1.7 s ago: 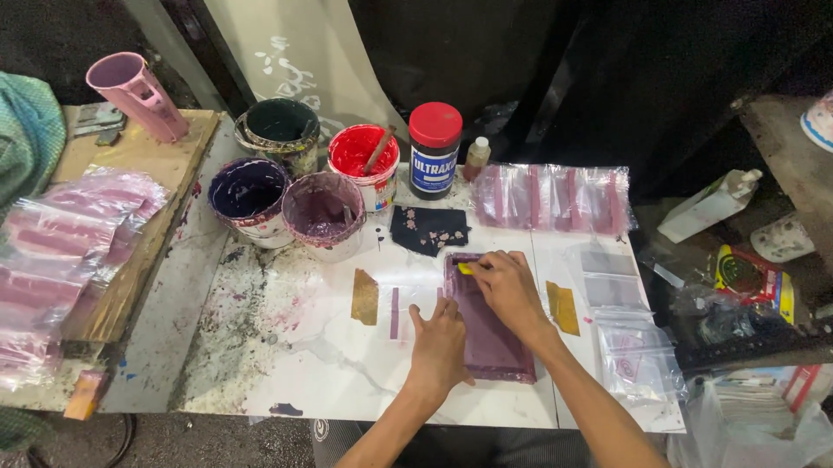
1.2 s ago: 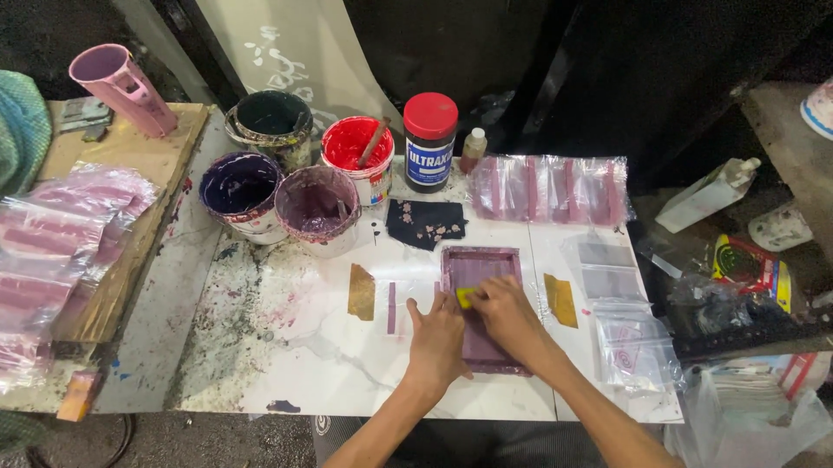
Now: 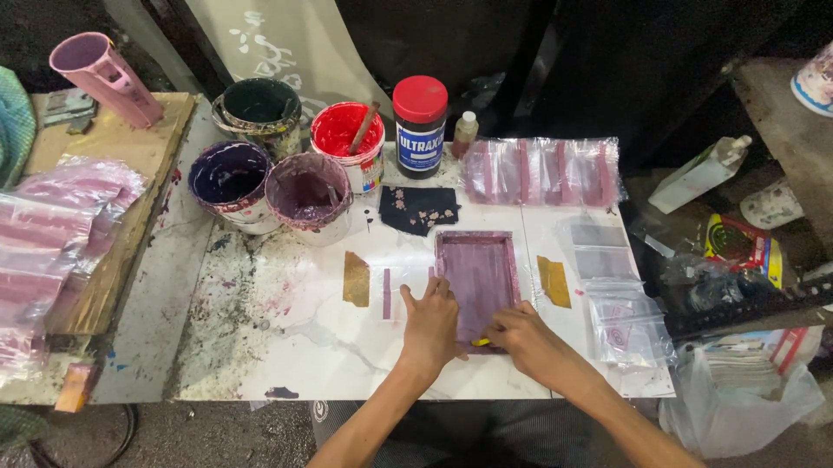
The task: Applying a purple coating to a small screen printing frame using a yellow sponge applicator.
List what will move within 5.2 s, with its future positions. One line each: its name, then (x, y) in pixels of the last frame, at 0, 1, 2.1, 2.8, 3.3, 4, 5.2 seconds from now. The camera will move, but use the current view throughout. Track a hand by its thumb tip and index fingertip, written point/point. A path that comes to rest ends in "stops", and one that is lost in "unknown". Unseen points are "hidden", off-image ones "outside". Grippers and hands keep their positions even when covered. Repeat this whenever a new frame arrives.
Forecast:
small yellow squeegee applicator: (483, 342) (494, 339) (474, 247) (485, 305) (474, 287) (478, 302) (481, 315)
right hand: (491, 335)/(494, 352) (520, 346)/(499, 342) (481, 251)/(474, 247) (506, 309)/(481, 306) (500, 297)/(480, 293) (484, 311)/(479, 314) (504, 327)/(476, 318)

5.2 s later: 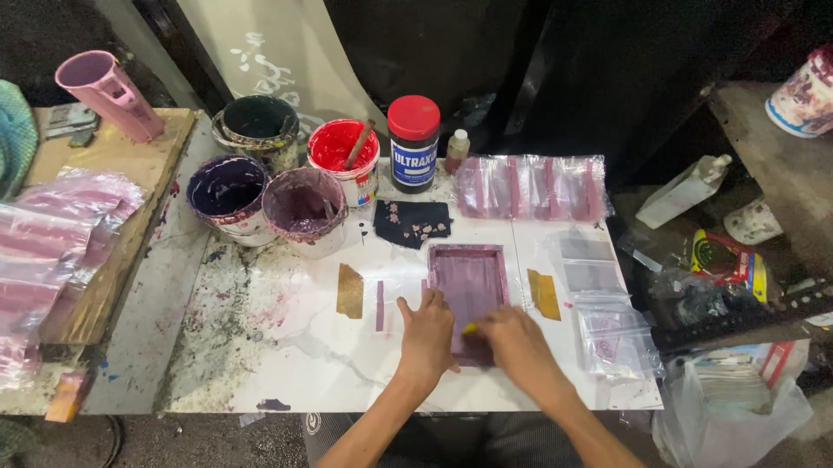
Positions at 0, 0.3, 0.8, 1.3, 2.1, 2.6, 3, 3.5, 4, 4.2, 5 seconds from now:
small yellow squeegee applicator: (474, 328) (476, 259) (481, 339) (466, 289) (468, 315) (485, 296) (466, 248) (474, 243) stops
left hand: (459, 372)/(441, 315) (457, 372)/(443, 318) (455, 371)/(442, 320) (457, 373)/(443, 318) (457, 370)/(444, 321) (454, 371)/(442, 321) (456, 373)/(443, 320) (458, 371)/(444, 319) (394, 323)/(410, 309) (394, 328)/(408, 321) (405, 316)/(414, 328)
right hand: (496, 339)/(469, 330) (486, 260)/(481, 272) (496, 343)/(484, 346) (468, 299)/(461, 298) (498, 330)/(475, 323) (502, 305)/(484, 303) (475, 254)/(470, 253) (489, 245)/(483, 233) (516, 316)/(518, 289) (506, 323)/(510, 297) (506, 328)/(512, 296)

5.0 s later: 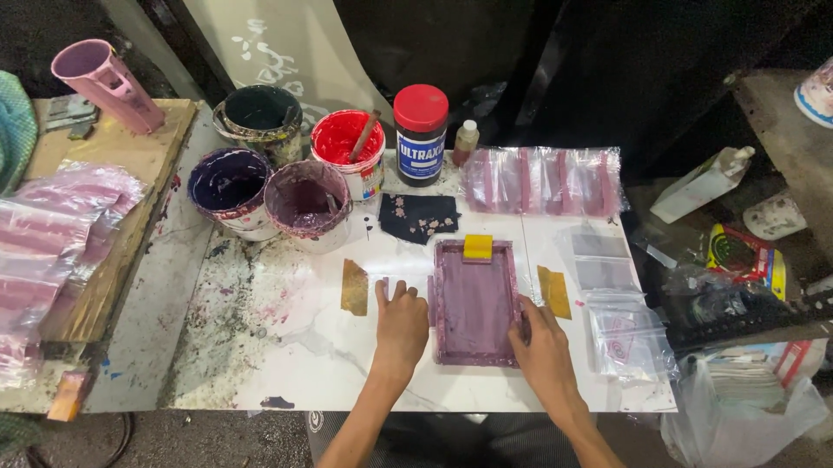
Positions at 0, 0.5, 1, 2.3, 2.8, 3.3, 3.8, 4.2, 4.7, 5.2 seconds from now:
purple screen printing frame: (476, 303) (476, 303) (476, 302) (477, 301) (476, 302) (505, 299) (523, 300) stops
right hand: (512, 327)/(520, 294) (513, 327)/(520, 294) (513, 328)/(520, 294) (511, 326)/(520, 293) (512, 325)/(520, 294) (541, 322)/(550, 288) (561, 324)/(566, 294) stops

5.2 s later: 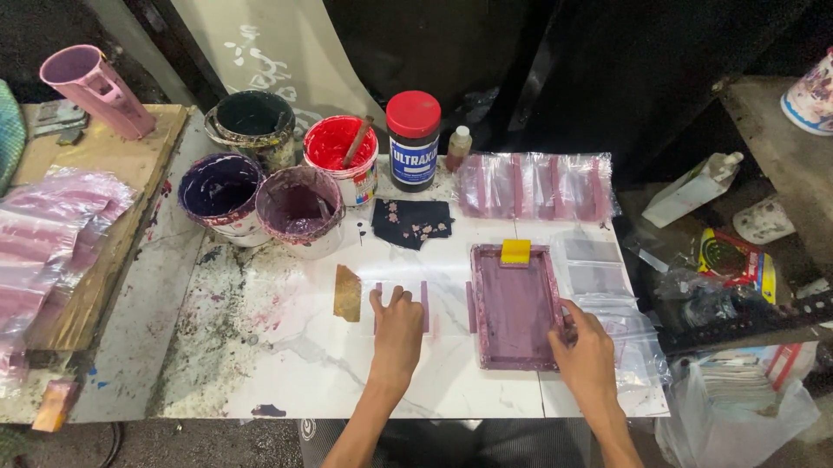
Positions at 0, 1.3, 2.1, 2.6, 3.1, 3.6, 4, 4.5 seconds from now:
small yellow squeegee applicator: (515, 252) (515, 251) (515, 286) (519, 262) (517, 335) (517, 270) (524, 340) (507, 269)
left hand: (394, 329)/(412, 332) (509, 367)/(485, 314) (501, 374)/(484, 310) (501, 375)/(482, 315) (499, 373)/(482, 316) stops
right hand: (553, 334)/(562, 299) (523, 254)/(516, 236) (536, 305)/(514, 285) (529, 270)/(522, 264) (540, 340)/(521, 337) (524, 276)/(513, 268) (554, 353)/(519, 339) (516, 273)/(508, 268)

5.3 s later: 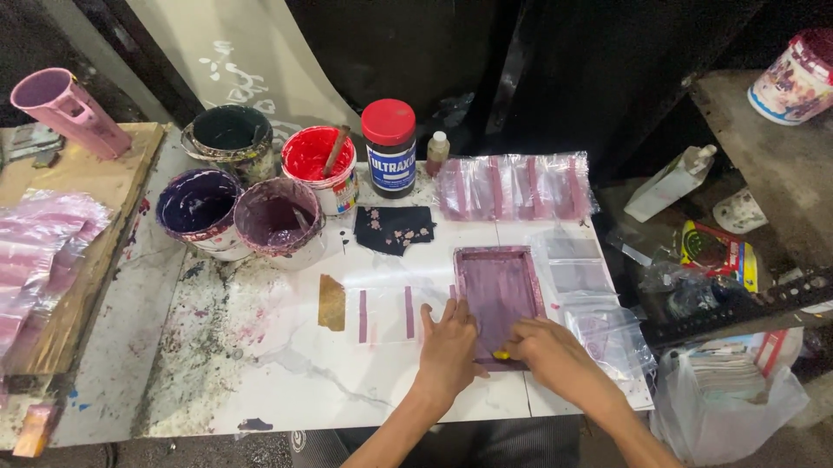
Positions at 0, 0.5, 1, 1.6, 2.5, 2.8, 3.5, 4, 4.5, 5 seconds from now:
small yellow squeegee applicator: (504, 354) (497, 286) (499, 265) (513, 320) (500, 271) (492, 296) (492, 277) (499, 349) (489, 270) (495, 343)
right hand: (532, 357)/(507, 360) (512, 303)/(494, 287) (501, 270)/(505, 277) (536, 334)/(503, 322) (504, 279)/(494, 271) (513, 301)/(485, 292) (501, 284)/(490, 274) (532, 354)/(505, 353) (498, 274)/(496, 276) (519, 347)/(492, 337)

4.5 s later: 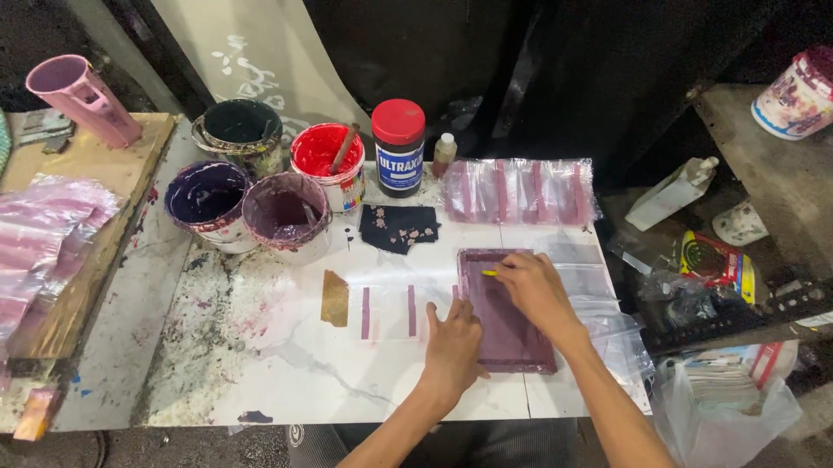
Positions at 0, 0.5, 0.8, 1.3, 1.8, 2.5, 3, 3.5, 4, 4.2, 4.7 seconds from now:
small yellow squeegee applicator: (492, 273) (496, 345) (509, 299) (504, 329) (497, 279) (505, 279) (504, 334) (524, 306) (498, 259) stops
left hand: (486, 376)/(468, 332) (485, 375)/(469, 327) (485, 375)/(470, 332) (486, 374)/(470, 330) (486, 375)/(470, 328) (487, 377)/(469, 334) (485, 375)/(469, 334) (485, 377)/(468, 341) (486, 375)/(470, 335) (488, 375)/(471, 336) (493, 375)/(473, 310)
right hand: (501, 277)/(498, 278) (519, 350)/(493, 339) (523, 308)/(507, 295) (517, 337)/(503, 326) (521, 289)/(497, 282) (516, 286)/(503, 275) (530, 340)/(503, 332) (531, 316)/(515, 305) (502, 262)/(494, 259) (502, 259)/(493, 252) (545, 276)/(536, 265)

